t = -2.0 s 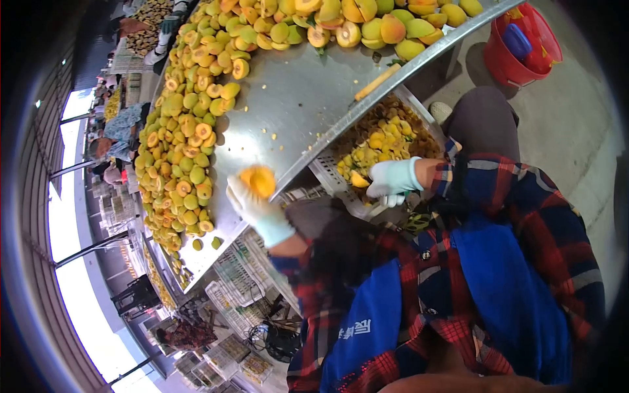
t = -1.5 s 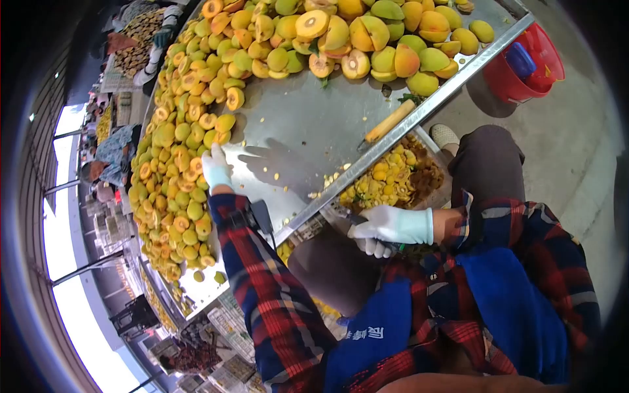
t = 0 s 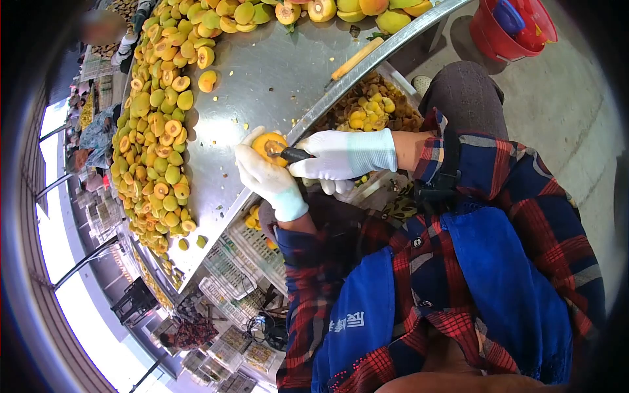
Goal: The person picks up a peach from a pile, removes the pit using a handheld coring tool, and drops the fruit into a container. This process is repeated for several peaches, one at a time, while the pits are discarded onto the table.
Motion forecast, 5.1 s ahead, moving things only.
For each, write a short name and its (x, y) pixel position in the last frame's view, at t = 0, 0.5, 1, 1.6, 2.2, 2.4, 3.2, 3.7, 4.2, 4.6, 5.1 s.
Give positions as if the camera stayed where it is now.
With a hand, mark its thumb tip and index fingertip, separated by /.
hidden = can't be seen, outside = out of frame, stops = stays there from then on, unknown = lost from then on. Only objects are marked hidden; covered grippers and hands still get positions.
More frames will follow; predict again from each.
black-handled coring tool: (294, 154) (296, 155) (299, 153) (295, 152) (299, 141) (301, 126) (302, 141) (313, 134) (311, 154) (313, 146) (317, 137)
yellow peach half: (269, 148) (274, 150) (278, 149) (271, 142) (274, 138) (264, 132) (297, 155) (292, 149) (274, 147) (273, 142) (276, 141)
left hand: (249, 143)/(262, 132) (246, 143)/(268, 131) (248, 142)/(268, 133) (247, 141)/(263, 126) (239, 138)/(264, 116) (239, 137)/(254, 110) (272, 140)/(286, 128) (260, 143)/(293, 123) (255, 149)/(264, 126) (261, 146)/(255, 126) (266, 140)/(259, 121)
right hand: (301, 174)/(318, 178) (302, 175)/(319, 177) (305, 170)/(326, 177) (302, 166)/(321, 170) (298, 156)/(306, 142) (297, 145)/(311, 139) (303, 165)/(305, 148) (311, 162)/(317, 156) (304, 169)/(323, 175) (307, 161)/(330, 161) (318, 154)/(337, 140)

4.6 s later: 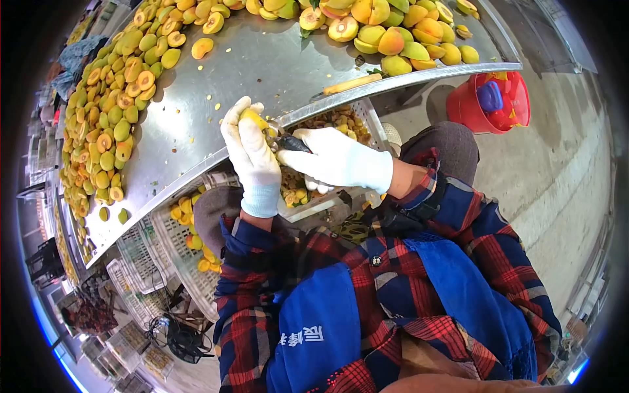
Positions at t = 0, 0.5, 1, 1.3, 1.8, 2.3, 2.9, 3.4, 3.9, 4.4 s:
black-handled coring tool: (292, 143) (298, 137) (317, 157) (333, 182) (300, 149) (295, 142) (288, 143) (289, 150) (288, 153) (276, 134)
yellow peach half: (255, 125) (261, 124) (285, 153) (228, 142) (257, 138) (261, 137) (263, 139) (266, 148) (263, 146) (252, 125)
left hand: (244, 123)/(244, 103) (255, 117)/(252, 99) (278, 124)/(301, 132) (213, 120)/(254, 114) (232, 117)/(263, 109) (232, 115)/(271, 111) (234, 115)/(278, 111) (249, 117)/(284, 128) (244, 118)/(282, 128) (233, 110)/(258, 102)
right hand: (282, 156)/(301, 164) (295, 152)/(312, 147) (320, 169)/(329, 155) (334, 196)/(354, 191) (299, 164)/(310, 146) (294, 156)/(303, 138) (285, 157)/(300, 143) (288, 166)/(311, 170) (286, 168)/(303, 181) (273, 151)/(297, 158)

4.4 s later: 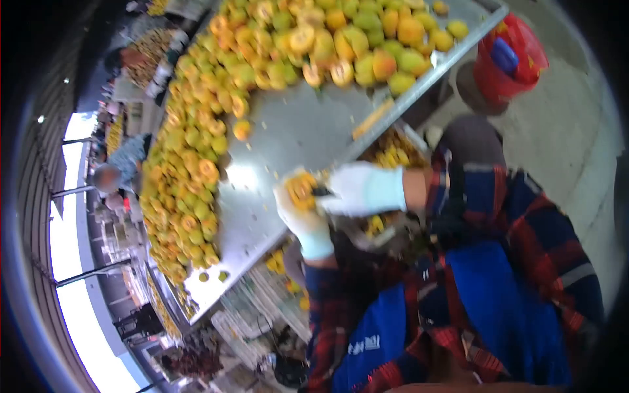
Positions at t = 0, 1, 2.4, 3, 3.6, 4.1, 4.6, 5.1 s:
black-handled coring tool: (321, 192) (317, 200) (326, 220) (353, 202) (331, 173) (327, 190) (326, 183) (328, 195)
yellow-orange peach half: (242, 130) (242, 130) (242, 130) (242, 130) (265, 143) (301, 180) (305, 178) (312, 185)
left hand: (282, 186)/(298, 172) (272, 184)/(299, 177) (270, 193)/(304, 177) (239, 189)/(230, 188) (249, 138)/(266, 131) (270, 179)/(292, 159) (278, 177)/(291, 159) (291, 171)/(304, 164)
right hand: (322, 206)/(345, 203) (319, 215)/(340, 223) (327, 239)/(340, 247) (348, 215)/(352, 223) (331, 188)/(340, 185) (329, 201)/(335, 190) (327, 194)/(338, 184) (328, 196)/(349, 224)

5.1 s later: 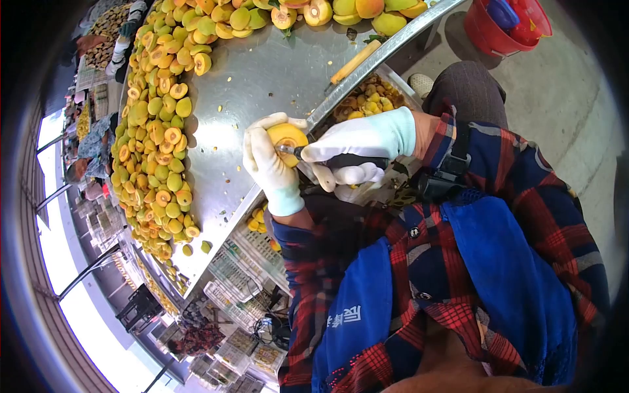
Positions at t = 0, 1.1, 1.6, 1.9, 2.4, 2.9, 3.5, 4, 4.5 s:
black-handled coring tool: (307, 153) (327, 151) (320, 122) (300, 130) (308, 148) (304, 149) (308, 156) (326, 176) (360, 174)
orange peach half: (201, 64) (201, 64) (226, 74) (269, 129) (285, 146) (283, 142) (291, 145) (294, 147) (245, 246)
left hand: (259, 128)/(275, 118) (197, 72)/(187, 84) (223, 67)/(223, 62) (235, 129)/(258, 103) (257, 137)/(279, 124) (248, 140)/(271, 123) (254, 134)/(283, 121) (257, 152)/(285, 127) (229, 239)/(222, 237)
right hand: (307, 156)/(334, 186) (321, 163)/(333, 173) (317, 136)/(316, 124) (304, 146)/(316, 140) (313, 163)/(326, 160) (303, 155)/(319, 182) (309, 163)/(335, 188) (314, 168)/(342, 198) (339, 163)/(340, 182)

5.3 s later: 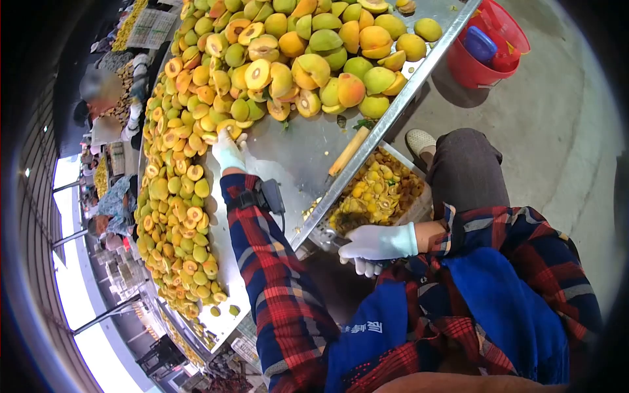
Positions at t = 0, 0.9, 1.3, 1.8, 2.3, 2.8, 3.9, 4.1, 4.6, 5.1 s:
black-handled coring tool: (343, 243) (318, 238) (321, 231) (307, 240) (310, 250) (327, 265) (333, 219) (317, 218) (314, 234) (314, 237)
yellow peach half: (229, 130) (297, 238) (301, 235) (284, 238) (294, 240) (290, 231) hidden hidden hidden hidden
orange peach half: hidden hidden hidden hidden hidden hidden (245, 146) (271, 202) (292, 231) (293, 229)
peach pit: hidden (299, 237) (302, 235) (289, 238) (294, 242) (309, 270) hidden hidden hidden hidden
left hand: (223, 128)/(229, 126) (271, 240)/(283, 220) (281, 235)/(290, 220) (277, 253)/(259, 226) (256, 247)/(280, 220) (261, 230)/(285, 216) (235, 141)/(237, 137) (248, 202)/(263, 181) (265, 238)/(279, 209) (270, 226)/(290, 208)
right hand: (344, 254)/(351, 262) (322, 250)/(324, 233) (324, 241)/(331, 227) (309, 248)/(326, 266) (312, 256)/(332, 270) (329, 278)/(323, 259) (338, 234)/(344, 221) (320, 232)/(329, 216) (315, 246)/(320, 243) (315, 239)/(331, 264)

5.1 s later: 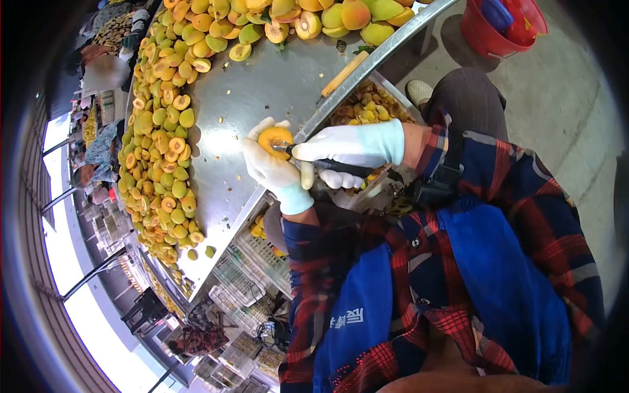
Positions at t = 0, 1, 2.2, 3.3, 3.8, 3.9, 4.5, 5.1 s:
black-handled coring tool: (297, 150) (351, 158) (290, 147) (300, 180) (338, 152) (334, 146) (318, 131) (299, 155)
orange peach half: (275, 143) (233, 204) hidden hidden hidden hidden hidden hidden
yellow-green peach half: (240, 52) (240, 52) (259, 144) (274, 161) hidden hidden hidden hidden
green-skinned peach half: (251, 33) (251, 33) (251, 33) (251, 33) (251, 33) (251, 33) (254, 86) (279, 153)
left hand: (250, 137)/(275, 122) (225, 193)/(222, 190) (222, 138)/(251, 119) (247, 156)/(266, 136) (218, 200)/(220, 203) (228, 161)/(217, 156) (247, 79)/(247, 78) (247, 152)/(271, 128)
right hand: (298, 152)/(314, 185) (357, 175)/(367, 164) (293, 163)/(306, 146) (300, 178)/(322, 212) (355, 159)/(363, 149) (346, 156)/(353, 146) (331, 144)/(338, 135) (304, 171)/(312, 155)

